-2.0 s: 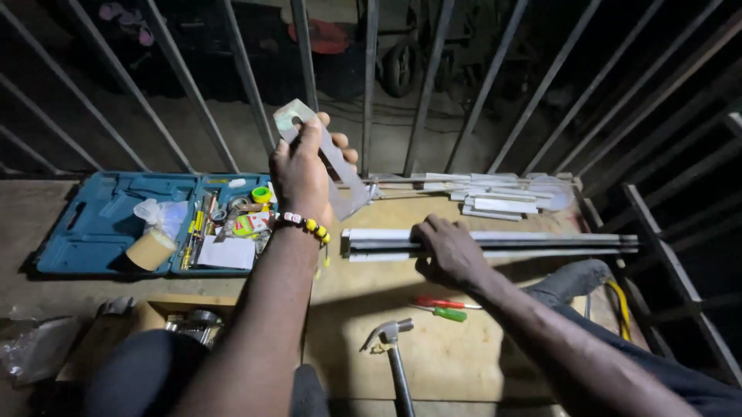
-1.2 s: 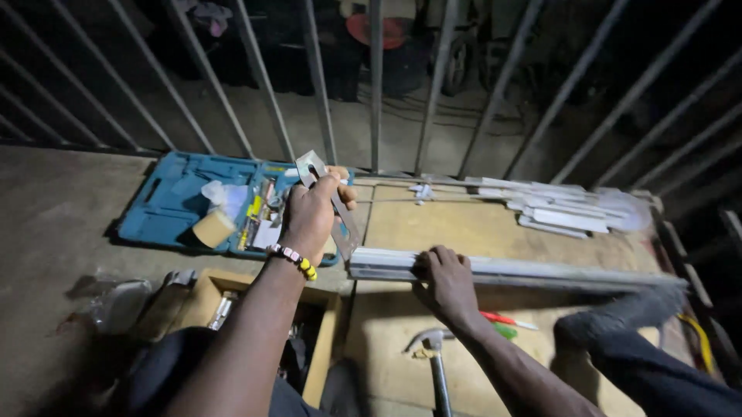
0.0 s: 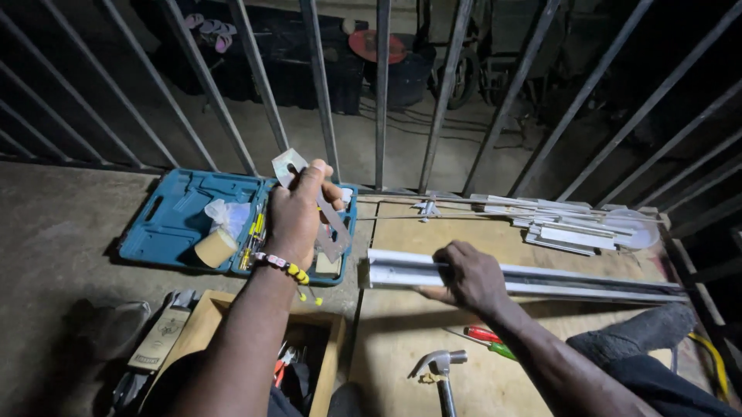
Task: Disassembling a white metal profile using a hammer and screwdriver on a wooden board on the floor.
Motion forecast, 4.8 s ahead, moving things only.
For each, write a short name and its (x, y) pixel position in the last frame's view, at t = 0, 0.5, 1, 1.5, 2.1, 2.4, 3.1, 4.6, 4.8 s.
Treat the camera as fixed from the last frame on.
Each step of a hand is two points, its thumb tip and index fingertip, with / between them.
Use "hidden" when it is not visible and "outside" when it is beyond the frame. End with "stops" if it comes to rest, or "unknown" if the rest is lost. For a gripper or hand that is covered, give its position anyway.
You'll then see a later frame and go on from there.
long white metal profile: (524, 281) (542, 284) (537, 294) (544, 292) (547, 301) (547, 301) (547, 301) (590, 301) (611, 301)
flat slotted metal blade: (318, 206) (362, 225) (367, 230) (388, 226) (403, 259) (380, 269) hidden (434, 301) (454, 299)
red-handled screwdriver: (485, 336) (485, 336) (485, 336) (485, 336) (485, 336) (522, 335) (554, 394) (476, 357) (476, 357)
green-handled screwdriver: (489, 345) (489, 345) (489, 345) (489, 345) (489, 345) (521, 347) (544, 395) (563, 329) (579, 325)
left hand: (326, 168)/(338, 190) (383, 211)/(375, 240) (357, 202)/(368, 216) (377, 215)/(385, 234) (396, 264)/(401, 259) (380, 276)/(370, 287) (375, 305)/(371, 303) (426, 322)/(408, 297) (450, 316)/(436, 299)
right hand: (421, 297)/(441, 261) (439, 285)/(453, 256) (414, 310)/(416, 287) (425, 304)/(422, 295) (450, 358)/(457, 363) (482, 348)/(492, 335) (527, 398)/(534, 404) (547, 317)/(548, 322) (554, 318)/(557, 334)

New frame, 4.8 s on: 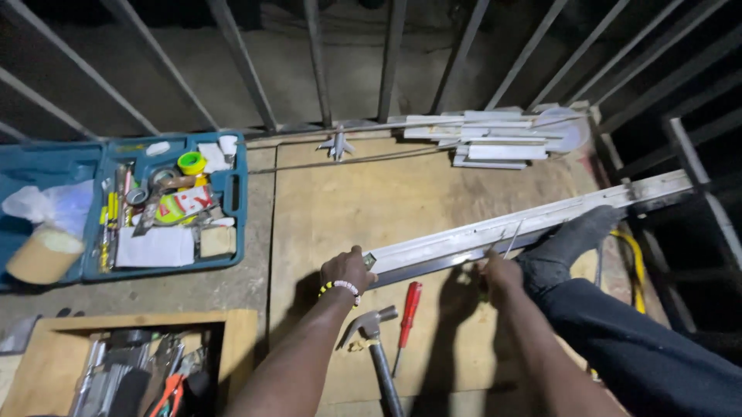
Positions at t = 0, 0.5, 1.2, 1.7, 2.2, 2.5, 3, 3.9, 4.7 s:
long white metal profile: (533, 225) (513, 225) stops
flat slotted metal blade: (368, 262) (319, 279) (310, 289) (315, 284) (309, 269) (311, 263) (326, 270) (323, 299) (323, 299)
green-handled screwdriver: (502, 257) (409, 291) (389, 266) (381, 265) (382, 290) (375, 295) stops
left hand: (373, 273)/(357, 256) (329, 265)/(329, 261) (333, 281)/(339, 272) (331, 281)/(340, 276) (335, 268)/(335, 265) (337, 265)/(336, 260) (342, 273)/(332, 276) (375, 258)/(363, 245) (372, 249)/(363, 243)
right hand: (480, 251)/(485, 264) (413, 303)/(415, 291) (398, 275)/(402, 275) (387, 254)/(397, 264) (387, 307)/(392, 297) (386, 310)/(386, 300) (399, 265)/(406, 272) (384, 325)/(386, 311) (388, 326)/(386, 306)

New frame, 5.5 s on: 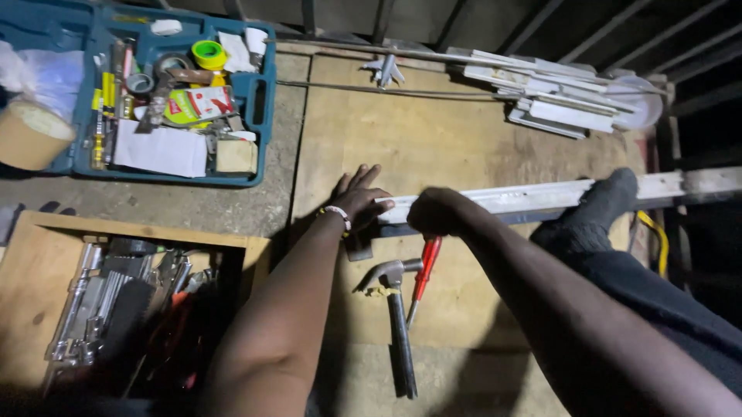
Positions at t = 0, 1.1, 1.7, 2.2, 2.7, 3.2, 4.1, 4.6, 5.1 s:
green-handled screwdriver: hidden (399, 250) (421, 242) (437, 231) (427, 227) (422, 249) (424, 204) (427, 226) (411, 225)
left hand: (395, 204)/(392, 196) (387, 204)/(383, 200) (389, 205)/(381, 201) (388, 202)/(381, 201) (387, 203)/(380, 200) (382, 206)/(375, 204) (376, 200)/(374, 194) (387, 202)/(378, 200) (389, 202)/(381, 201)
right hand: (424, 226)/(430, 230) (404, 264)/(402, 251) (430, 258)/(427, 247) (451, 233)/(446, 236) (442, 213)/(444, 222) (423, 262)/(428, 247) (434, 204)/(433, 202) (434, 228)/(439, 230) (429, 240)/(431, 238)

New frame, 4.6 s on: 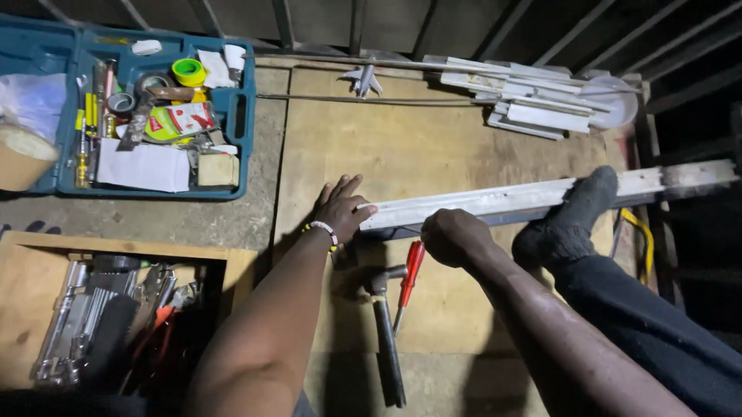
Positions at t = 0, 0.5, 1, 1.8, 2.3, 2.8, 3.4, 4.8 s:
long white metal profile: (545, 198) (545, 198) (545, 198) (573, 211) (598, 233) (585, 219) (570, 207) (549, 200)
flat slotted metal blade: (344, 251) (344, 251) (344, 251) (341, 204) (343, 229) stops
green-handled screwdriver: (420, 233) (404, 232) (416, 250) (414, 256) (403, 271) (397, 273) (444, 264) (414, 238)
left hand: (379, 210)/(371, 208) (381, 209)/(374, 208) (372, 209)/(365, 205) (366, 230)/(364, 205) (355, 230)/(364, 198) (351, 226)/(354, 195) (389, 239)/(391, 213) (393, 240)/(387, 211)
right hand: (427, 235)/(432, 236) (422, 247)/(424, 245) (420, 277)/(421, 262) (416, 286)/(418, 264) (404, 300)/(407, 292) (403, 303)/(400, 288) (453, 276)/(450, 264) (418, 235)/(420, 239)

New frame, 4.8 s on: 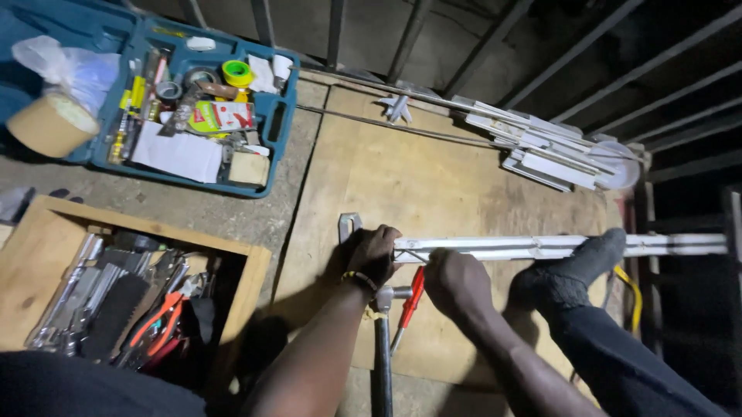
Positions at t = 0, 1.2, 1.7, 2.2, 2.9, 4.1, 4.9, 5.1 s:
long white metal profile: (556, 247) (558, 241) (561, 235) (568, 249) (540, 246) (552, 252) (520, 244) (527, 243)
green-handled screwdriver: (425, 262) (430, 264) (437, 259) (454, 280) (392, 250) (452, 347) (456, 341) (456, 341)
left hand: (399, 261)/(398, 233) (405, 256)/(390, 251) (407, 245)/(393, 236) (377, 186)/(374, 202) (361, 250)/(363, 241) (350, 223)/(335, 215) (340, 232)/(331, 215) (345, 227)/(329, 214)
right hand: (431, 260)/(430, 264) (440, 267)/(435, 263) (447, 261)/(441, 254) (452, 271)/(440, 251) (408, 248)/(409, 247) (455, 328)/(462, 328) (458, 260)/(450, 241) (462, 223)/(446, 229)

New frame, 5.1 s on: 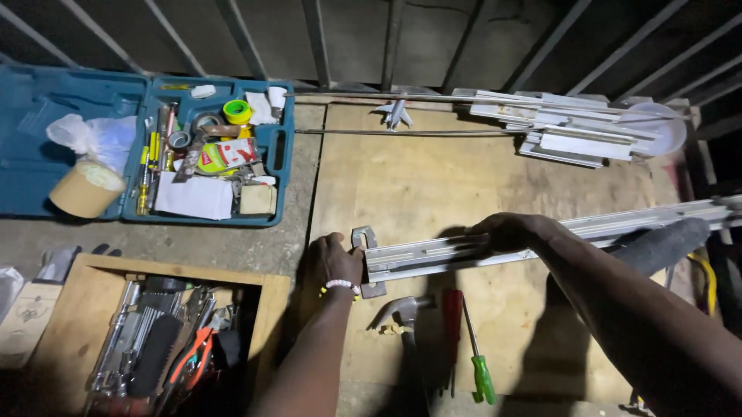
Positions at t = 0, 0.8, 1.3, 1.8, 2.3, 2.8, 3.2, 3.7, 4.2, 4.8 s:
long white metal profile: (554, 235) (558, 218) (568, 229) (581, 258) (600, 259) (601, 259) (607, 274) stops
flat slotted metal blade: (368, 261) (375, 265) (363, 263) (350, 252) (382, 257) (383, 260) (382, 252) (384, 252) (384, 263) (392, 269)
claw hammer: (410, 350) (410, 350) (410, 350) (410, 350) (410, 350) (410, 350) (418, 342) (444, 340) (440, 306) (481, 291)
left hand: (360, 248)/(343, 238) (370, 265)/(345, 241) (362, 275)/(340, 258) (362, 261)/(353, 265) (386, 263)/(367, 267) (393, 261)/(385, 256) (386, 256)/(379, 252) (387, 256)/(385, 252) (392, 260)/(391, 253) (389, 263)/(392, 259)
right hand: (480, 225)/(465, 234) (490, 228)/(472, 217) (464, 251)/(472, 229) (478, 263)/(482, 246) (475, 259)/(476, 236) (464, 266)/(472, 232) (414, 365)/(425, 358) (444, 366)/(450, 367) (450, 330)/(433, 344) (476, 346)/(452, 343)

